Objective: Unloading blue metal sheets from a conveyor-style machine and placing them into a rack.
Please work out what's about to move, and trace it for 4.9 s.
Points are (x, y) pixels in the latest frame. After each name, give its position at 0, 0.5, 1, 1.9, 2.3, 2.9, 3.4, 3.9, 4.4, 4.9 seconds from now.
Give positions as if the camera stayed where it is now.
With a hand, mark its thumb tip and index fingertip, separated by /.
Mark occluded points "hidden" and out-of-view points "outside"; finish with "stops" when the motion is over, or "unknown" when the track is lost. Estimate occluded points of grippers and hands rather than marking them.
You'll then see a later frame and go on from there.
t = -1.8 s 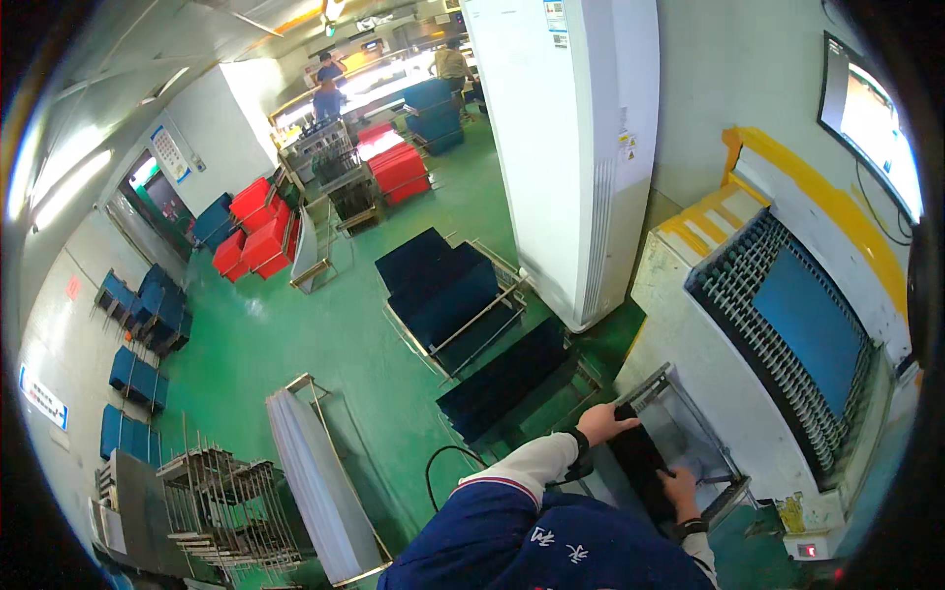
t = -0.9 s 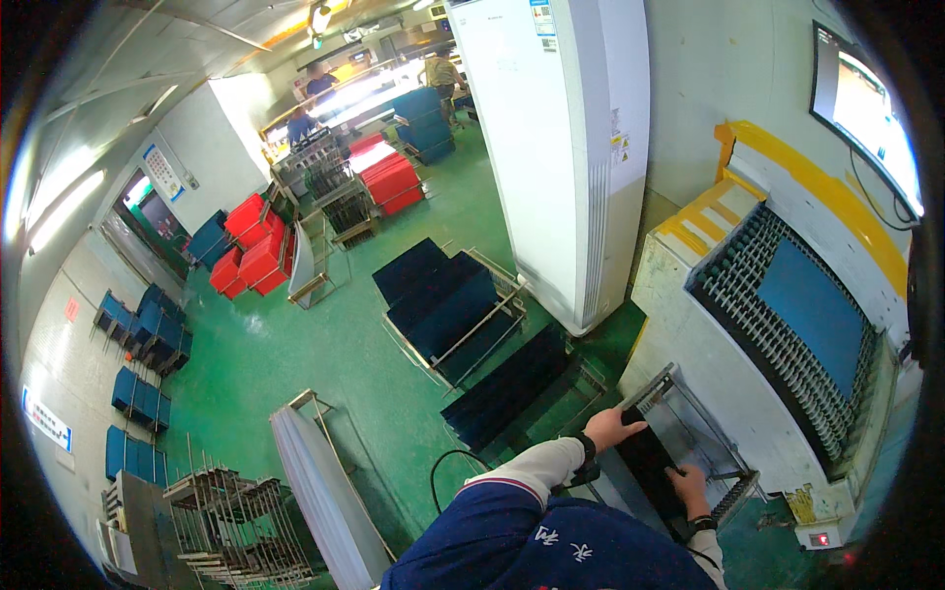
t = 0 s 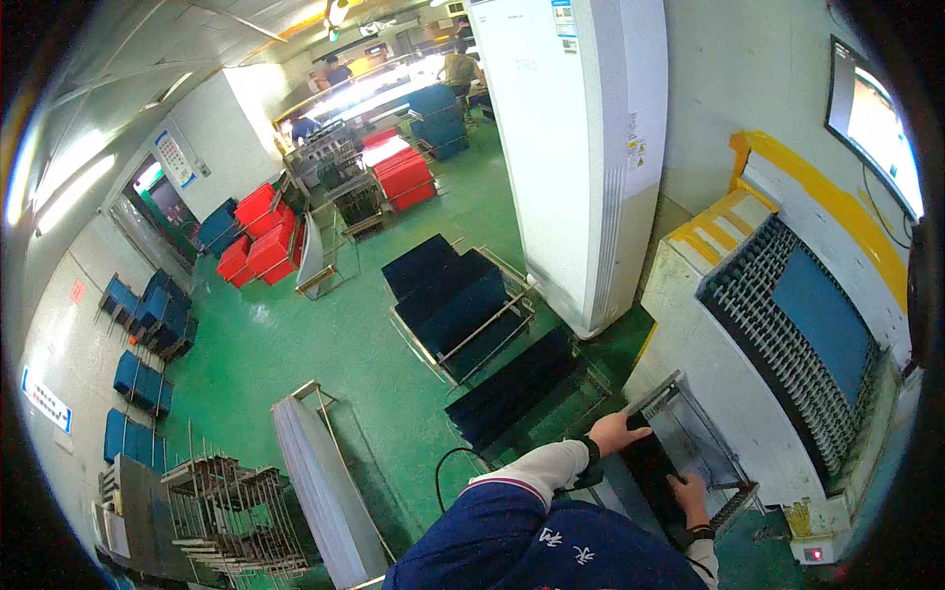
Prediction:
blue metal sheet: hidden hidden hidden hidden hidden (764, 420) (813, 390) (818, 375) (827, 366) (831, 363)
right hand: (668, 477)/(679, 483) (670, 478)/(678, 481) (670, 478)/(679, 481) (670, 478)/(679, 482) (672, 483)/(682, 483) (773, 464)/(779, 457) (793, 441)/(794, 439) (777, 422)/(762, 424) (782, 413)/(769, 412) (783, 414)/(770, 410)

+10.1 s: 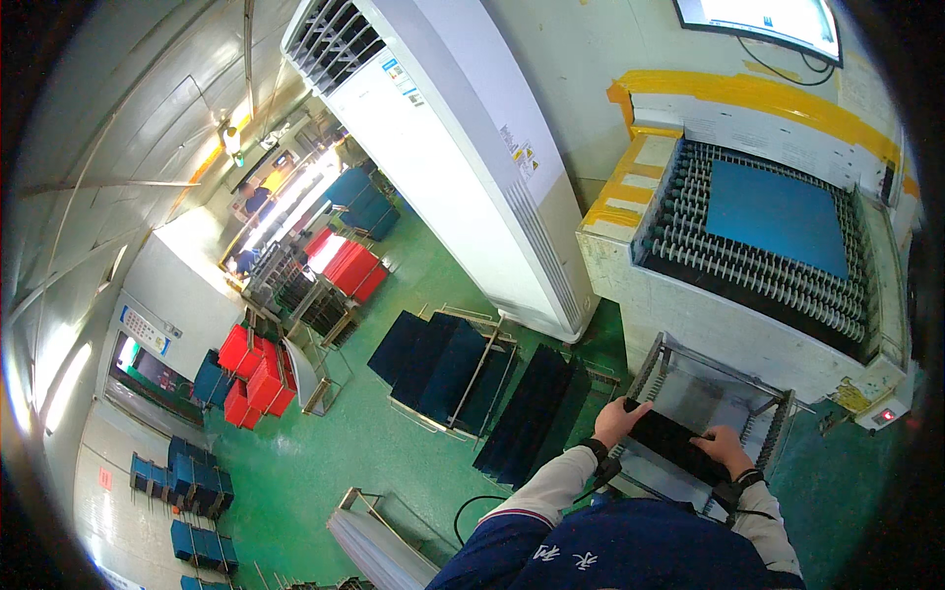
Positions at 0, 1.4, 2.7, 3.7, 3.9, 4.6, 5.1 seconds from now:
blue metal sheet: hidden hidden (700, 444) (788, 286) (796, 279) (799, 265) (800, 264)
left hand: (650, 404)/(628, 408) (650, 406)/(627, 407) (625, 394)/(623, 407) stops
right hand: (692, 443)/(703, 441) (695, 442)/(707, 439) (723, 424)/(738, 422) (796, 344)/(793, 348) (784, 341)/(779, 347) (772, 329)/(758, 342) (770, 325)/(758, 338)

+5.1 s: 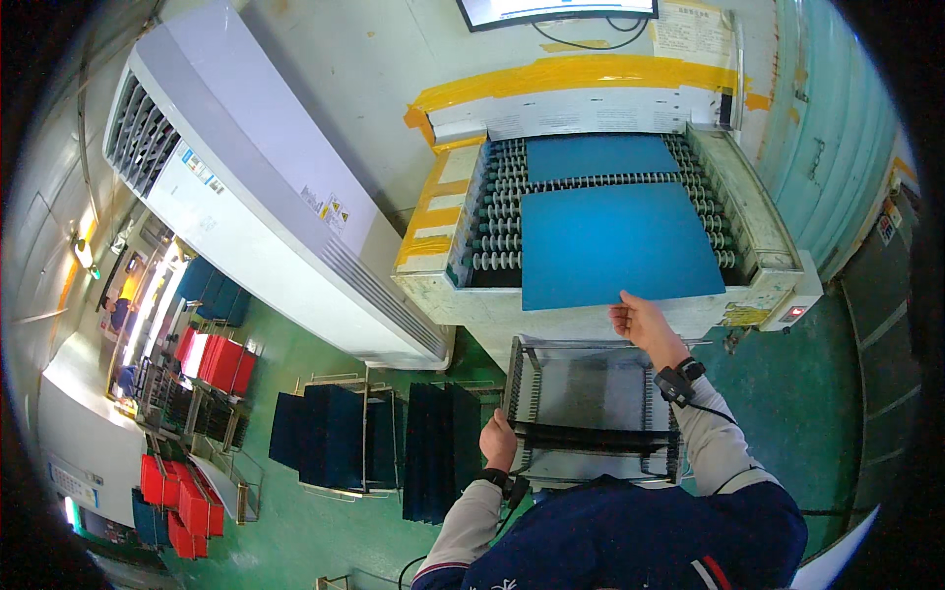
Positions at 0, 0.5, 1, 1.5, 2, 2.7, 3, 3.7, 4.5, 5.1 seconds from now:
right hand: (624, 291)/(615, 307) (624, 285)/(614, 300) (609, 350)/(610, 363) (610, 428)/(618, 426) (610, 422)/(621, 424) (606, 428)/(618, 424) stops

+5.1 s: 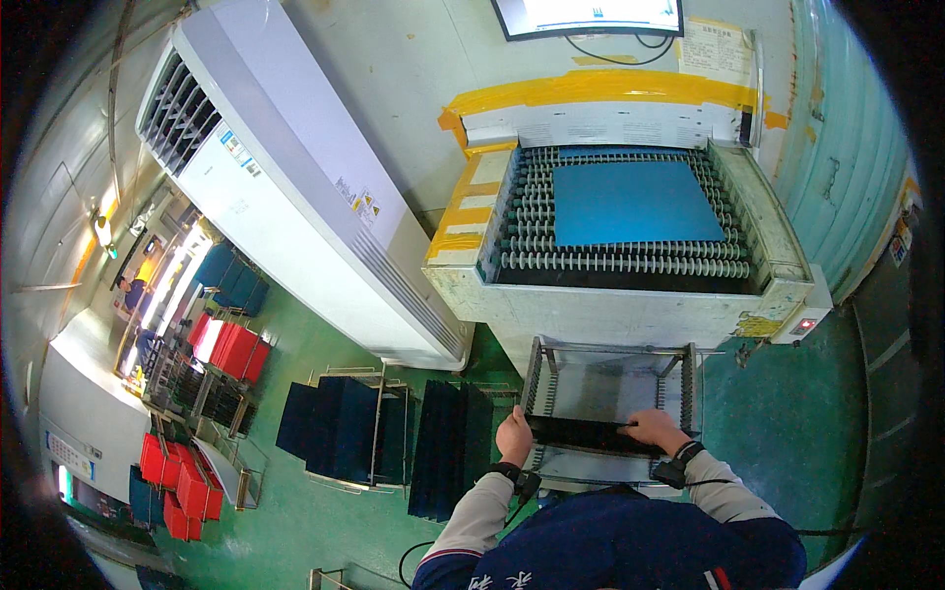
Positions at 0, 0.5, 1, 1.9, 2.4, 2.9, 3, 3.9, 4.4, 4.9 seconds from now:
blue metal sheet: hidden hidden hidden hidden hidden hidden hidden (642, 291) (654, 274) (645, 260)

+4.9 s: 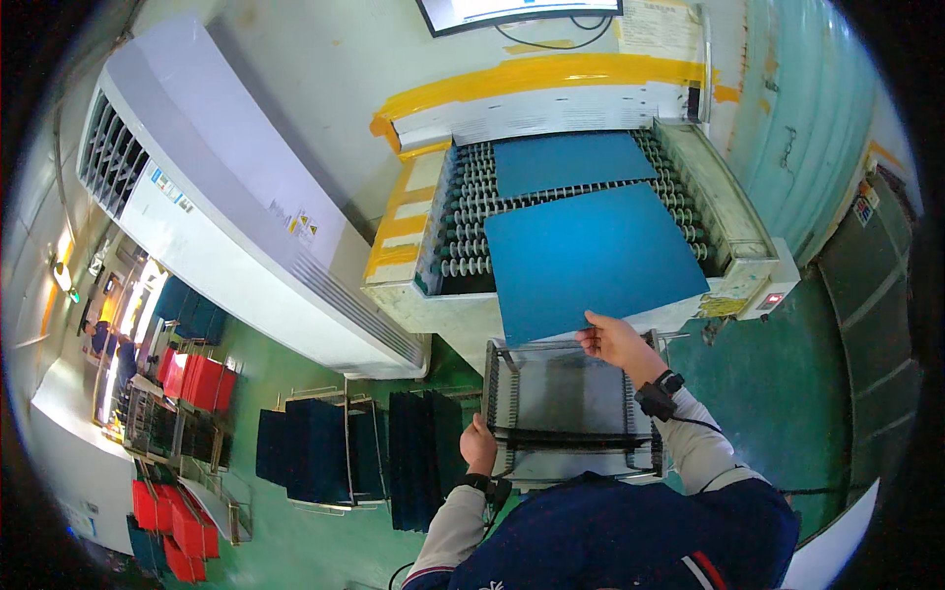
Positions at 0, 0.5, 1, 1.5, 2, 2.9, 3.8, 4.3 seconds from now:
blue metal sheet: (589, 261) (590, 246) (591, 243) (587, 238) (562, 236) stops
right hand: (588, 311)/(585, 326) (578, 298)/(570, 320) (576, 295)/(568, 316) (575, 290)/(569, 308) (580, 301)/(575, 315) (578, 434)/(586, 432) (570, 434)/(584, 432) (569, 434)/(584, 430)

